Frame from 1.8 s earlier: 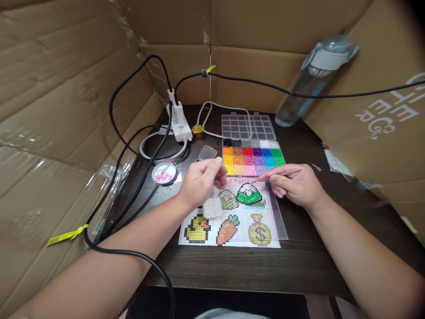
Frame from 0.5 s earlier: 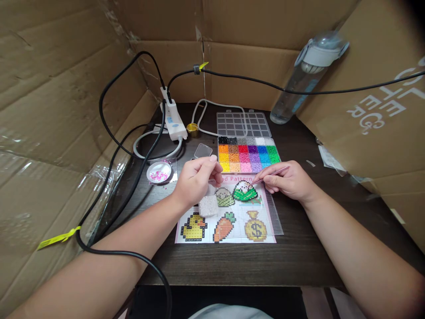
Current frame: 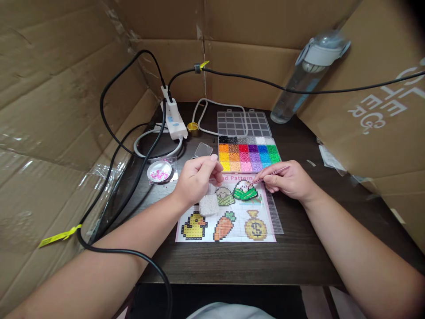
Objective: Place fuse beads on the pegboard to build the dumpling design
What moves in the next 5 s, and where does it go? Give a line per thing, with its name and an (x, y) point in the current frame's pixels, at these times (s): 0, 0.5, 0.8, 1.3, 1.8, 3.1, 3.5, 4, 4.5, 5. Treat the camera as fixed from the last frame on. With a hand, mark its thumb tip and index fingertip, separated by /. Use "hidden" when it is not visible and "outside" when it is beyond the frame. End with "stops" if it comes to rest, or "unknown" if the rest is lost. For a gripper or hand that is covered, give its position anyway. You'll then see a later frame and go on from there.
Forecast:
pink tweezers: (269, 175) (269, 175) (269, 176) (269, 176) (269, 176) (235, 206) (233, 206) (233, 207) (233, 206) (250, 197)
right hand: (261, 179)/(256, 180) (261, 180)/(256, 180) (261, 180)/(256, 180) (261, 180)/(257, 180) (261, 180)/(256, 180) (224, 207)/(217, 207) (222, 209)/(216, 208) (222, 208)/(216, 208) (222, 209)/(216, 209) (236, 197)/(229, 197)

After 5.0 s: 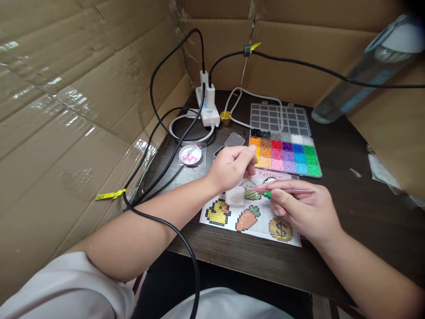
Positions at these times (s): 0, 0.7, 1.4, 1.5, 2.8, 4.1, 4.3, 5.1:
pink tweezers: (286, 191) (269, 196) (268, 197) (268, 197) (267, 198) (310, 172) (307, 173) (306, 173)
right hand: (269, 189)/(260, 188) (259, 197)/(251, 196) (257, 199)/(249, 197) (256, 199)/(249, 198) (255, 198)/(248, 198) (300, 175)/(289, 174) (299, 175)/(289, 175) (297, 176)/(288, 176)

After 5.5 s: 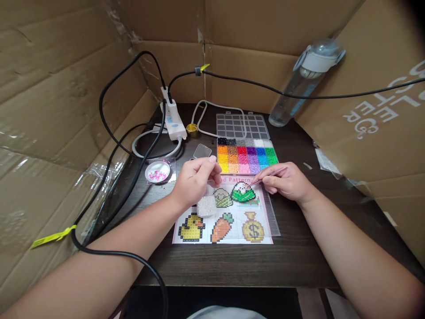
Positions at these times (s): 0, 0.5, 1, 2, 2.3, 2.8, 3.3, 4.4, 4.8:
left hand: (217, 157)/(220, 175) (220, 162)/(221, 179) (225, 176)/(224, 174) (236, 189)/(238, 191) (237, 190)/(239, 190) (238, 191)/(239, 191) (238, 191)/(239, 191) (239, 192)/(237, 187) (208, 164)/(211, 168)
right hand: (260, 180)/(254, 181) (262, 178)/(255, 178) (265, 173)/(259, 172) (264, 174)/(258, 177) (267, 174)/(259, 179) (266, 175)/(259, 178) (267, 176)/(262, 179) (271, 171)/(267, 172) (261, 172)/(255, 173)

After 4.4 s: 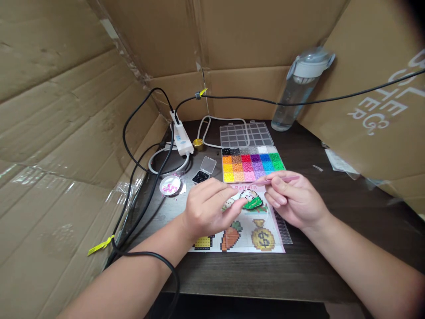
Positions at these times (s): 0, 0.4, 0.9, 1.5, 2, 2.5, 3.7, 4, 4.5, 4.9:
pink tweezers: (267, 182) (271, 178) (269, 182) (267, 182) (270, 181) (266, 188) (239, 212) (240, 211) (242, 209) (285, 187)
left hand: (241, 199)/(239, 195) (212, 176)/(214, 180) (217, 176)/(218, 182) (219, 177)/(219, 184) (219, 177)/(220, 184) (222, 185)/(225, 188) (222, 187)/(225, 192) (222, 187)/(225, 192) (223, 187)/(225, 192) (222, 185)/(224, 189)
right hand: (270, 178)/(268, 179) (266, 179)/(260, 180) (262, 184)/(256, 185) (262, 184)/(256, 185) (264, 183)/(258, 184) (257, 192)/(251, 186) (228, 215)/(224, 214) (228, 214)/(224, 214) (231, 212)/(227, 210) (269, 187)/(263, 185)

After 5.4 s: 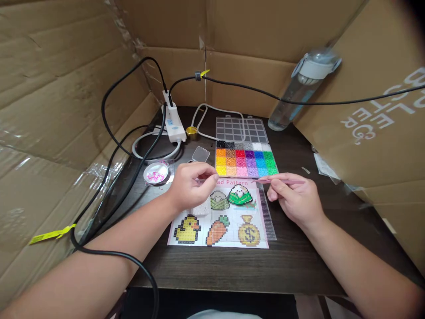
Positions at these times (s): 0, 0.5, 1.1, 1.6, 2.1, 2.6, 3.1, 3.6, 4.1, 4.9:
pink tweezers: (279, 182) (266, 186) (266, 185) (265, 185) (267, 185) (272, 208) (229, 211) stops
right hand: (269, 180)/(262, 181) (257, 184)/(250, 183) (255, 183)/(249, 184) (255, 184)/(249, 184) (259, 184)/(252, 183) (250, 208)/(241, 203) (218, 212)/(215, 210) (215, 212)/(211, 211) stops

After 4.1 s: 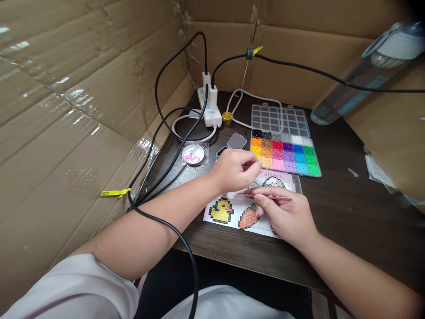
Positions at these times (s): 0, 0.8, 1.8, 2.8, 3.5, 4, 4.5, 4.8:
pink tweezers: (267, 197) (266, 196) (269, 197) (353, 172) (309, 180) (310, 179) (310, 179) (322, 180)
right hand: (254, 194)/(248, 194) (253, 194)/(247, 194) (256, 195)/(250, 194) (332, 168)/(328, 166) (298, 175)/(289, 175) (299, 175)/(289, 175) (299, 176)/(291, 175) (307, 177)/(298, 173)

